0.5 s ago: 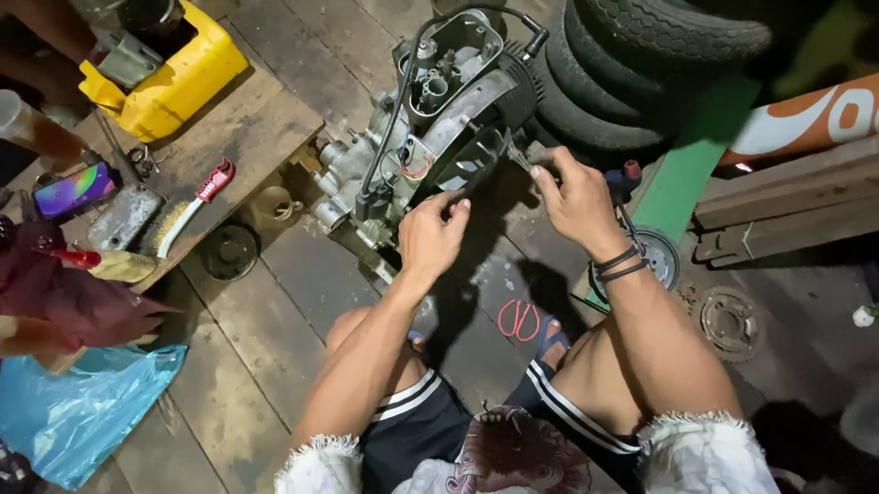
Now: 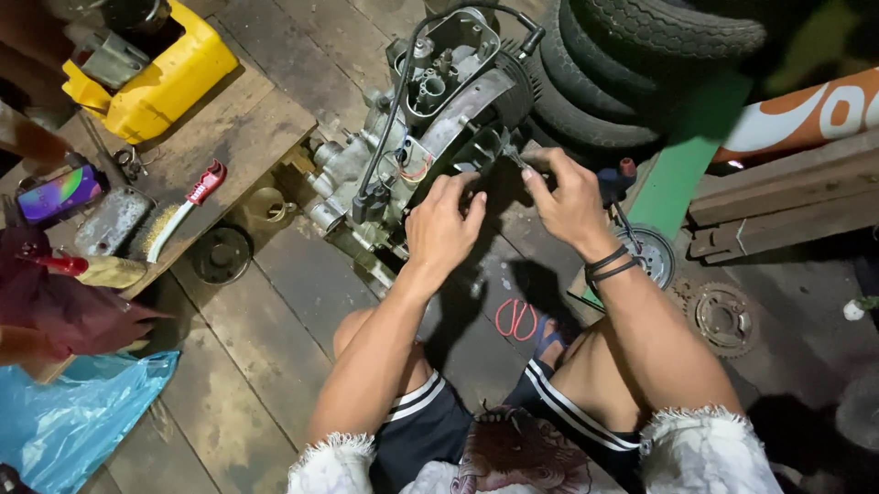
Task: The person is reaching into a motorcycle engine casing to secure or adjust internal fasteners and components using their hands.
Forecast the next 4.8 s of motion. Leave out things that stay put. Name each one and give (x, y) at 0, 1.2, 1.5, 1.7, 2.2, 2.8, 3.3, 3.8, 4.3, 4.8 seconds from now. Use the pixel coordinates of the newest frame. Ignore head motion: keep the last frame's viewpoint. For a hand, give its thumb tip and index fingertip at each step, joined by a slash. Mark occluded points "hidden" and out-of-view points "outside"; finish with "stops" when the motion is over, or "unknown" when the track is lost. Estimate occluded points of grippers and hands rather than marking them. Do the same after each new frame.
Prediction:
small metal wrench: (518, 159) (529, 186) (500, 167) (520, 157) (515, 142) (514, 165) (511, 142) (520, 158) (527, 171) (523, 147)
finned engine flywheel: (464, 165) (476, 162) (479, 159) (477, 157) (478, 156) (481, 158) (473, 163) (469, 162) (464, 169) (467, 171)
left hand: (481, 198)/(474, 178) (472, 214)/(458, 181) (474, 214)/(460, 182) (474, 215)/(460, 185) (477, 216)/(463, 184) (477, 216)/(462, 186) (479, 218)/(464, 187) (476, 212)/(473, 189) (464, 226)/(474, 194) (491, 279)/(493, 241)
right hand: (527, 174)/(529, 158) (545, 193)/(548, 181) (516, 183)/(524, 179) (537, 173)/(543, 164) (525, 164)/(534, 161) (528, 178)/(541, 176) (519, 157)/(532, 159) (524, 198)/(527, 183) (538, 192)/(550, 178) (536, 162)/(539, 150)

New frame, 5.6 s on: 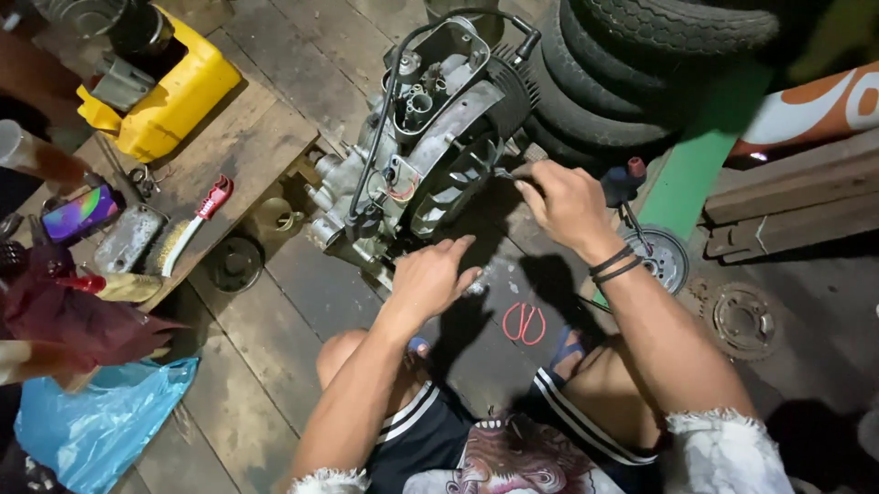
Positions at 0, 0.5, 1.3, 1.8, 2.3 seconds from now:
small metal wrench: (508, 174) (515, 182) (480, 172) (498, 175) (485, 166)
right hand: (522, 186)/(530, 182) (532, 192)/(536, 189) (492, 183)/(497, 178) (502, 183)/(511, 182) (495, 178)/(498, 174)

